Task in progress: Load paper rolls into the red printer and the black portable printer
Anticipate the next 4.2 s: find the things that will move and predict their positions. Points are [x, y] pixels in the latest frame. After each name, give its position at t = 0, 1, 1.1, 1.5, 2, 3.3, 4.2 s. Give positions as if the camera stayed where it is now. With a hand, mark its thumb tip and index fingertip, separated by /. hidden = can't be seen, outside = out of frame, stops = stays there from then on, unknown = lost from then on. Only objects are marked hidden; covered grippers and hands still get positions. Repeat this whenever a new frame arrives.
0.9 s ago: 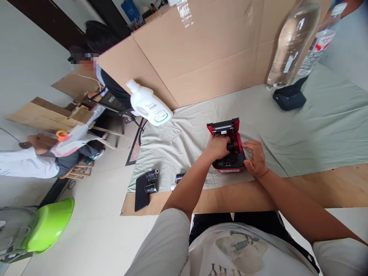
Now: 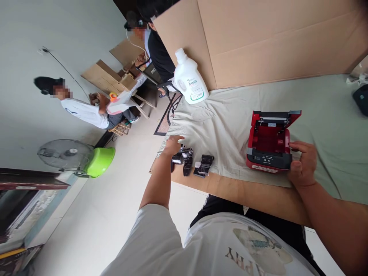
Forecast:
red and black printer: [269, 146] [275, 147] [275, 145] [279, 144] [275, 145] [272, 149] hidden
paper roll with black strip: [178, 155] [276, 144] [273, 146] [272, 145] [268, 147] hidden hidden
left hand: [181, 146]/[186, 141] [268, 150]/[277, 144] [267, 149]/[274, 145] [270, 145]/[276, 143] [264, 132]/[266, 116] [253, 150]/[251, 138] unknown
right hand: [293, 162]/[289, 147] [293, 159]/[288, 145] [293, 159]/[289, 145] [287, 164]/[283, 149] [266, 166]/[272, 157] [292, 147]/[283, 142] [266, 155]/[264, 151]

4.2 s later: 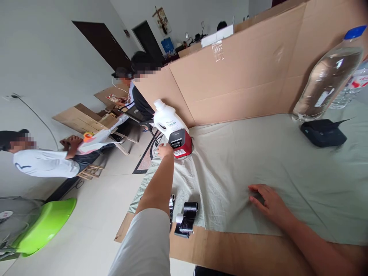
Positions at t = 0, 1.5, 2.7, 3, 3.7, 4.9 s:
black portable printer: [324, 133] [285, 157] [247, 193] [248, 194] [251, 201] [248, 198]
right hand: [251, 196]/[248, 190] [286, 169]/[301, 148] [250, 191]/[251, 171] [250, 192]/[251, 171] [257, 179]/[260, 188] [253, 179]/[254, 185]

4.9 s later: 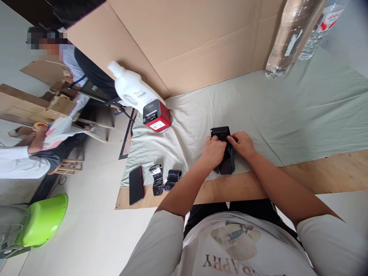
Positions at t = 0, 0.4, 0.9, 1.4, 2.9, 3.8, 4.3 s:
paper roll with black strip: [226, 151] [220, 148] [137, 189] [144, 190] stops
paper roll with black strip: [174, 176] [174, 176] [174, 176] [174, 176] [224, 156] hidden hidden
left hand: [227, 151]/[227, 153] [222, 152]/[224, 144] [147, 183]/[149, 175] [162, 173]/[166, 167] [223, 152]/[224, 151] [223, 157]/[221, 151] [205, 151]/[208, 145]
right hand: [227, 135]/[229, 142] [227, 136]/[230, 142] [227, 136]/[231, 142] [227, 136]/[231, 141] [229, 138]/[226, 130] [221, 153]/[218, 142] [222, 156]/[222, 138]

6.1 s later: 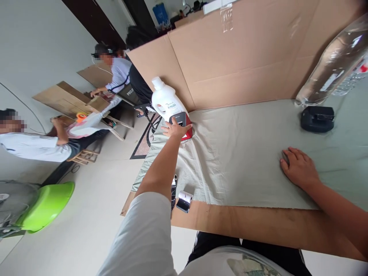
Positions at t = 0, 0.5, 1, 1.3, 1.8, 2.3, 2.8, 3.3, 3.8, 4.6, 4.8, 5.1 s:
red and black printer: [182, 126] [191, 128] [254, 168] [258, 175] [258, 174] [256, 173] [256, 173] [256, 172] stops
paper roll with black strip: [174, 186] [174, 186] [174, 186] [174, 186] [174, 186] [174, 186] [174, 186] [174, 186] [174, 186] [170, 188] [173, 188] [207, 221]
paper roll with black strip: hidden hidden hidden hidden hidden hidden [255, 175] [255, 169] [245, 167] [184, 176] stops
left hand: [192, 126]/[174, 120] [195, 133]/[178, 124] [261, 191]/[240, 163] [259, 202]/[243, 177] [233, 179]/[229, 156] [237, 179]/[232, 153] [235, 177]/[234, 156] [248, 171]/[249, 166] [244, 172]/[247, 162] [170, 182]/[174, 173] [169, 187]/[173, 179] [198, 222]/[210, 205]
right hand: [282, 160]/[281, 151] [271, 206]/[259, 189] [271, 145]/[257, 149] [269, 148]/[256, 156] [258, 197]/[260, 184] [252, 199]/[256, 192] [276, 191]/[271, 176] [277, 163]/[268, 162] [277, 160]/[269, 162] [273, 161]/[268, 163] stops

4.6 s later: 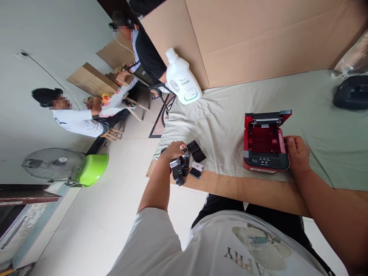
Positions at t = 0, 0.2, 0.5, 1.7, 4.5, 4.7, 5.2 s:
red and black printer: [266, 144] [265, 144] [262, 144] [259, 145] [194, 105] stops
black portable printer: [352, 93] [352, 93] [352, 93] [352, 93] [352, 93] [352, 93] [362, 87]
paper roll with black strip: [184, 157] [186, 157] [217, 174] [273, 147] hidden hidden hidden
left hand: [184, 153]/[187, 147] [183, 156]/[187, 151] [208, 177]/[219, 168] [268, 135]/[268, 136] [182, 101]/[186, 104] [208, 112]/[205, 111] [250, 149]/[249, 145]
right hand: [289, 137]/[283, 141] [289, 137]/[282, 140] [288, 137]/[281, 140] [287, 137]/[281, 139] [265, 150]/[264, 148] [266, 148]/[264, 148] [317, 104]/[331, 95]

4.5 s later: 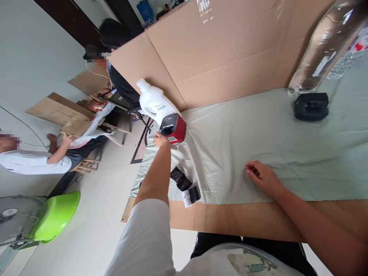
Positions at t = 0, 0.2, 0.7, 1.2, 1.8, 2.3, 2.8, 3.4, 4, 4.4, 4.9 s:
black portable printer: [311, 107] [311, 107] [314, 103] [291, 111] [234, 171] [242, 172] [244, 173] [247, 182] stops
paper roll with black strip: hidden hidden hidden hidden hidden hidden hidden [247, 176] [249, 178] [249, 176] [175, 199]
left hand: [158, 127]/[164, 129] [186, 137]/[183, 135] [233, 171]/[232, 166] [235, 172]/[234, 167] [231, 171]/[220, 152] [231, 170]/[228, 154] [233, 172]/[231, 156] [233, 169]/[236, 164] [249, 179]/[252, 180] [251, 181]/[251, 176] [178, 198]/[183, 190]
right hand: [248, 170]/[246, 168] [248, 169]/[247, 168] [283, 120]/[291, 111] [278, 121]/[296, 105] [239, 173]/[241, 154] [239, 175]/[241, 150] [249, 176]/[241, 149] [257, 154]/[259, 164] [251, 158]/[257, 165] stops

